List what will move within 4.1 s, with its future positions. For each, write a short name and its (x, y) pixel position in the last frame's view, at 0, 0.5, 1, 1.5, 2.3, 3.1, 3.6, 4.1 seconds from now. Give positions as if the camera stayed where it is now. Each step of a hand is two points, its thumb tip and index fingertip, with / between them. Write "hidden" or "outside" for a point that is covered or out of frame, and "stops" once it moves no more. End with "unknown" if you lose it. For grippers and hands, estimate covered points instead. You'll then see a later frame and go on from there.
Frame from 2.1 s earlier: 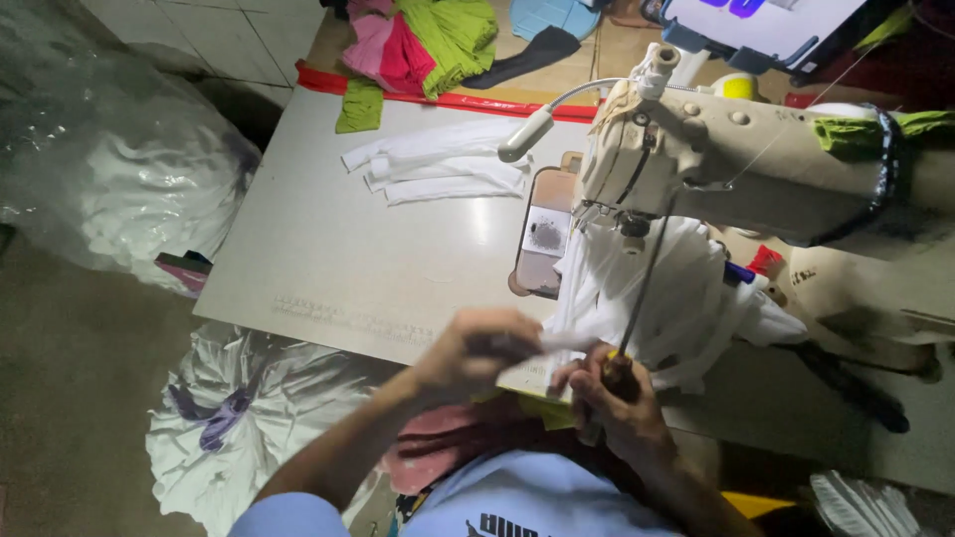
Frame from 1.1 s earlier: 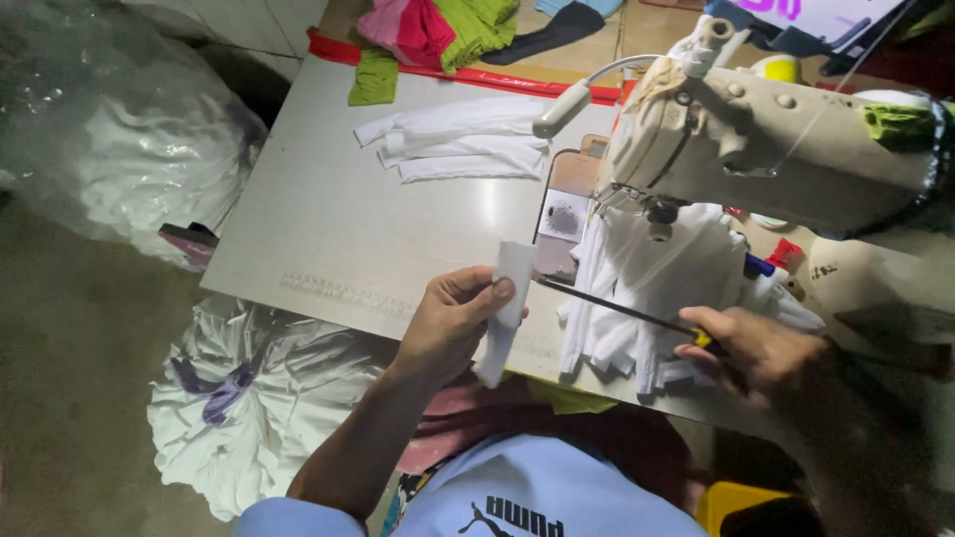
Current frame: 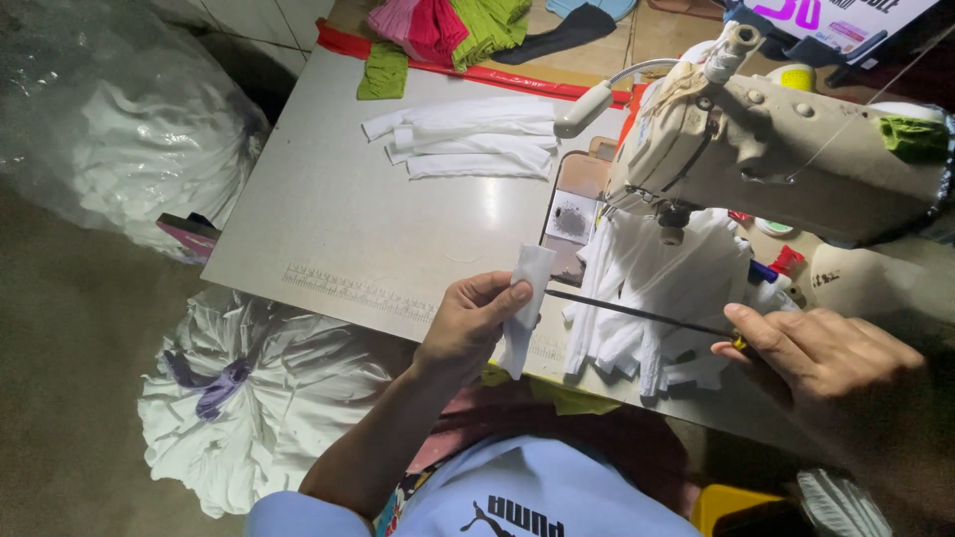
screwdriver with yellow and black handle: (689, 327) (692, 336) (698, 357) (672, 374) (667, 332) (574, 330) (591, 341) (595, 359)
white fabric strip: (524, 303) (531, 320) (547, 352) (594, 368) (587, 240) (553, 264) (580, 271) (593, 282)
left hand: (524, 293)/(536, 285) (546, 312)/(553, 308) (559, 344)/(582, 326) (619, 369)/(619, 369) (510, 249)/(518, 269) (527, 248)/(579, 235) (583, 271)/(612, 303) (598, 329)/(623, 355)
right hand: (720, 341)/(730, 310) (730, 346)/(739, 315) (727, 376)/(722, 337) (692, 392)/(692, 360) (683, 382)/(694, 345) (593, 378)/(579, 351) (595, 370)/(580, 348) (605, 379)/(587, 384)

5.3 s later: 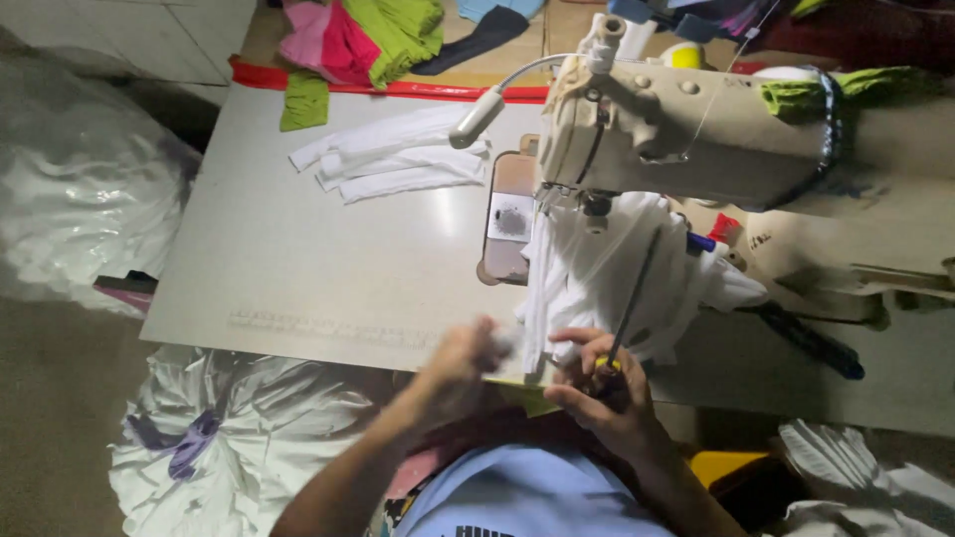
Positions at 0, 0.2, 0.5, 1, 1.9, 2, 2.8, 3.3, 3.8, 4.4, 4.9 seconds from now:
screwdriver with yellow and black handle: (621, 331) (749, 325) (820, 335) (760, 291) (633, 340) (625, 334) (651, 308) (651, 313) (677, 342) (687, 336) (680, 334)
white fabric strip: (534, 349) (576, 364) (596, 364) (564, 344) (548, 262) stops
white fabric strip: (406, 180) (406, 180) (406, 180) (406, 180) (452, 230) (458, 277) (496, 304) (498, 307) (508, 328) (506, 345) (509, 345)
left hand: (486, 327)/(496, 350) (537, 388)/(520, 404) (491, 416)/(456, 432) (537, 380)/(545, 357) (454, 235)/(451, 249) (462, 268)/(470, 270) (496, 289)/(504, 297) (499, 296)/(508, 303) (521, 328)/(530, 327) (522, 331)/(552, 308) (534, 335)/(547, 317)
right hand: (550, 395)/(584, 380) (644, 383)/(666, 360) (720, 352)/(743, 352) (640, 339)/(667, 333) (649, 364)/(654, 334) (651, 360)/(657, 321) (684, 326)/(696, 289) (682, 328)/(694, 292) (713, 352)/(731, 314) (720, 350)/(732, 313) (709, 347)/(722, 313)

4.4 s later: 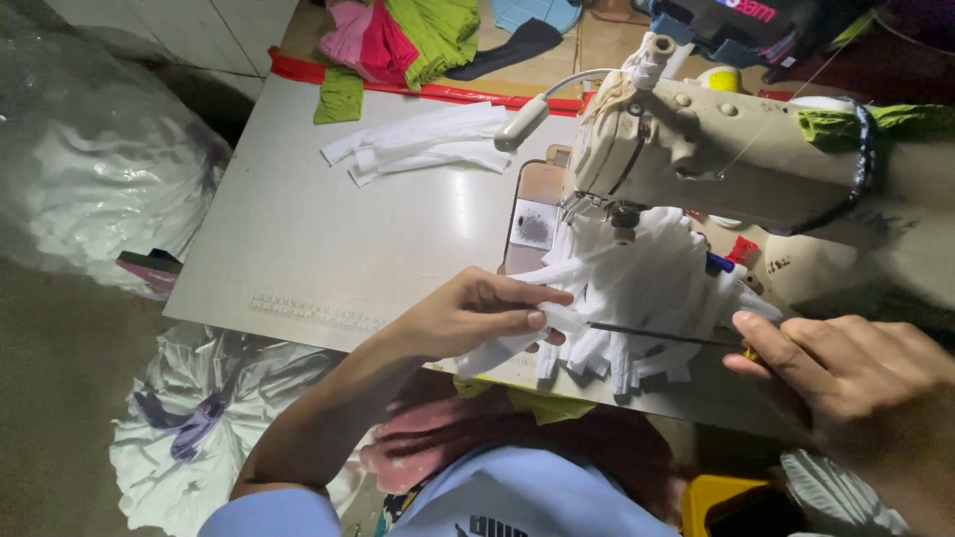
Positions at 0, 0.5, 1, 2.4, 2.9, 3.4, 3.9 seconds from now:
screwdriver with yellow and black handle: (698, 340) (691, 338) (673, 342) (542, 332) (547, 322) (536, 331) (533, 337)
white fabric strip: (522, 336) (524, 337) (567, 330) (478, 243) (502, 241) (512, 277) (482, 239)
left hand: (540, 322)/(570, 303) (549, 329)/(563, 312) (593, 322)/(604, 323) (460, 234)/(502, 229) (516, 260)/(548, 267) (476, 220)/(525, 238) (503, 257)/(543, 285)
right hand: (730, 356)/(744, 320) (719, 352)/(733, 320) (698, 357)/(707, 320) (559, 373)/(554, 344) (557, 356)/(549, 334) (555, 364)/(545, 340) (560, 365)/(532, 359)

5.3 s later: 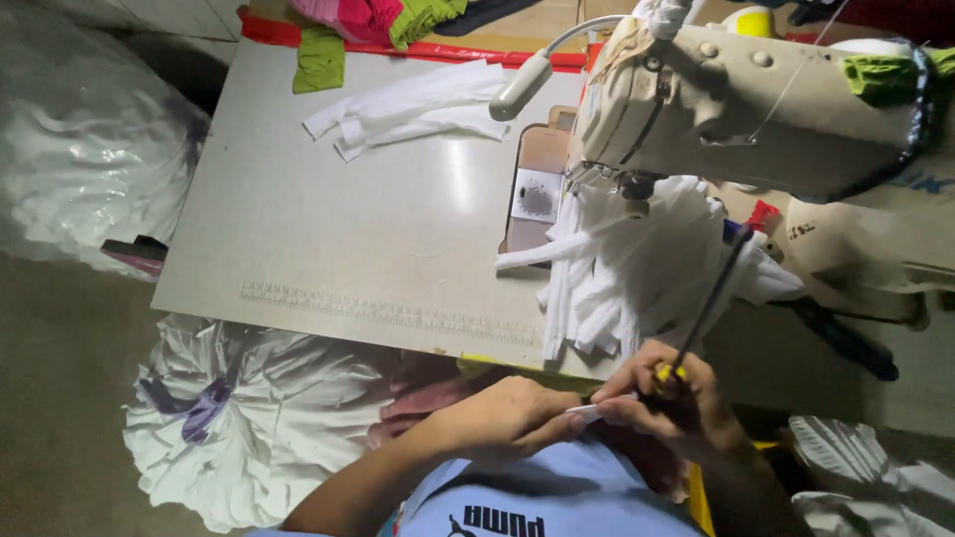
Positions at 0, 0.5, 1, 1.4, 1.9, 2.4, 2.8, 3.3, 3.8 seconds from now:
screwdriver with yellow and black handle: (692, 334) (803, 314) (735, 290) (632, 318) (658, 325) (639, 301) (636, 294) (637, 302) (661, 291)
white fabric strip: (589, 410) (575, 385) (578, 251) stops
white fabric strip: (440, 122) (440, 122) (446, 122) (447, 126) (431, 207) (461, 290) (455, 294) (459, 308) (482, 321)
left hand: (577, 420)/(558, 430) (490, 411)/(471, 418) (465, 126)/(460, 131) (450, 135)/(457, 128) (441, 207)/(443, 196) (469, 283)/(489, 279) (471, 286)/(487, 278) (484, 296)/(495, 286) (516, 313)/(536, 297)
right hand: (606, 402)/(638, 392) (662, 353)/(710, 352) (676, 319)/(702, 297) (631, 365)/(643, 343) (683, 356)/(679, 327) (666, 313)/(673, 283) (669, 311)/(676, 278) (671, 312)/(681, 278) (686, 295)/(693, 275)

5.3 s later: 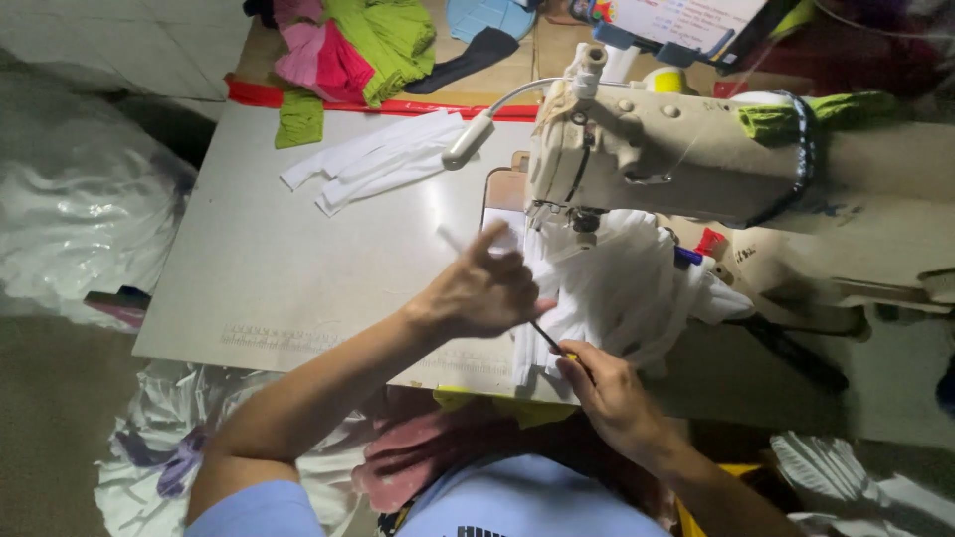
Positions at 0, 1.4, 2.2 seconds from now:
screwdriver with yellow and black handle: (548, 339) (513, 333) (498, 344)
white fabric strip: (475, 257) (455, 270) (418, 287)
left hand: (549, 299)/(511, 296) (444, 263)/(501, 285) (452, 277)/(496, 297)
right hand: (566, 367)/(555, 354) (529, 377)/(531, 330) (521, 383)/(522, 345)

